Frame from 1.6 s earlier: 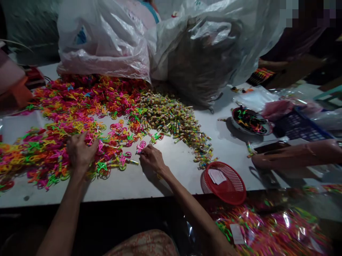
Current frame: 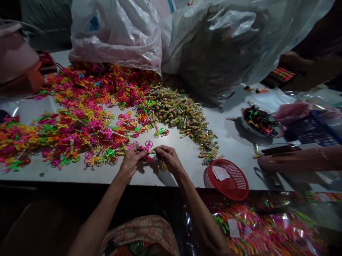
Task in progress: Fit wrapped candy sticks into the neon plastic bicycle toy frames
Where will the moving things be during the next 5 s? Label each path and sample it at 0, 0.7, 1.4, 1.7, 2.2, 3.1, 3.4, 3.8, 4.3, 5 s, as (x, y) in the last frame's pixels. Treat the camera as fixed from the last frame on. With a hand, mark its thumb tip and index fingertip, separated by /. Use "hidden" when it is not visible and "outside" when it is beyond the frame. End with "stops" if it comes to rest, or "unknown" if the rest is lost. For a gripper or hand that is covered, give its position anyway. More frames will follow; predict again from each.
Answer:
pink toy bicycle: (148, 149) (134, 145) hidden hidden hidden hidden hidden hidden hidden hidden
wrapped candy stick: (153, 151) (140, 150) hidden hidden hidden hidden hidden hidden hidden hidden
green toy bicycle with red and yellow wheels: (161, 132) (161, 132) (164, 135) (159, 141) (153, 148) (146, 152) (136, 149) hidden hidden hidden
wrapped candy stick: hidden hidden hidden (171, 142) (160, 149) (154, 154) (142, 154) hidden hidden hidden
left hand: (149, 151)/(144, 149) (131, 144)/(129, 145) (158, 136)/(161, 135) (152, 142)/(154, 137) (157, 152)/(153, 150) (149, 153)/(147, 151) (137, 150)/(137, 147) (140, 143)/(140, 134) (133, 135)/(136, 129) (144, 135)/(149, 129)
right hand: (155, 148)/(154, 152) (147, 146)/(145, 143) (181, 138)/(177, 136) (169, 141)/(170, 141) (162, 145)/(163, 146) (153, 148)/(157, 151) (141, 148)/(145, 151) (143, 131)/(139, 126) (160, 138)/(157, 132) (178, 138)/(177, 135)

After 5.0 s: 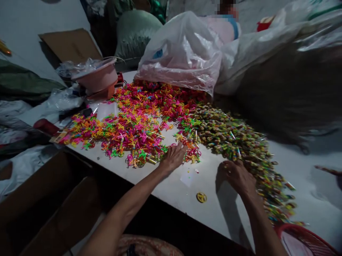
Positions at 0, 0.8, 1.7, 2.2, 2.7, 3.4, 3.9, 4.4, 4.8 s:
yellow toy bicycle with red wheels: hidden (174, 155) (179, 165) (177, 168) (178, 170) (156, 151) hidden hidden hidden
wrapped candy stick: hidden (197, 165) (187, 167) (184, 167) (186, 170) hidden hidden hidden hidden
wrapped candy stick: hidden hidden hidden hidden hidden hidden (217, 166) (197, 171) (191, 175)
left hand: (182, 153)/(188, 149) (178, 150)/(176, 143) (182, 167)/(179, 162) (180, 171)/(179, 167) (180, 172)/(178, 168) (160, 151)/(156, 142) (184, 168)/(190, 164) (192, 170)/(186, 167) (189, 176)/(186, 172)
right hand: (223, 170)/(221, 165) (194, 165)/(195, 162) (189, 163)/(193, 164) (185, 165)/(188, 168) (188, 164)/(190, 172) (188, 160)/(187, 157) (225, 171)/(218, 167) (199, 172)/(194, 171) (192, 183)/(187, 172)

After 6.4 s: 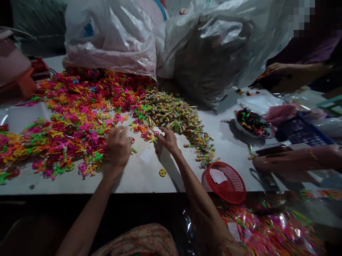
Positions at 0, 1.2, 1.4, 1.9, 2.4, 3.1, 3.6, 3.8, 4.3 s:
yellow toy bicycle with red wheels: hidden (135, 150) (133, 151) (135, 154) (135, 160) (135, 162) (122, 150) hidden hidden
wrapped candy stick: hidden (153, 129) (155, 142) (143, 152) (140, 155) (140, 158) (132, 154) hidden hidden
orange toy bicycle: hidden hidden hidden (137, 139) (137, 139) (137, 139) (137, 139) (137, 139) (148, 140)
left hand: (129, 137)/(130, 129) (135, 154)/(134, 148) (133, 154)/(131, 152) (137, 156)/(136, 153) (137, 156)/(134, 154) (136, 159)/(135, 155) (118, 151)/(116, 147) (125, 140)/(127, 134) (144, 144)/(148, 140)
right hand: (156, 135)/(157, 132) (156, 132)/(154, 131) (154, 145)/(154, 145) (145, 151)/(143, 151) (144, 153)/(143, 154) (143, 158)/(142, 156) (136, 152)/(135, 150) (142, 142)/(142, 137) (156, 147)/(156, 146)

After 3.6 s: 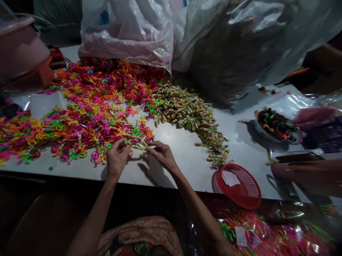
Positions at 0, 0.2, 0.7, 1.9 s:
orange toy bicycle: (149, 134) (149, 134) (159, 136) (150, 149)
wrapped candy stick: hidden hidden (163, 140) (156, 150)
left hand: (129, 143)/(128, 139) (137, 134)/(139, 127) (155, 139)/(158, 135) (152, 151)/(149, 150)
right hand: (147, 146)/(146, 144) (152, 137)/(153, 132) (167, 143)/(166, 142) (157, 145)/(158, 148)

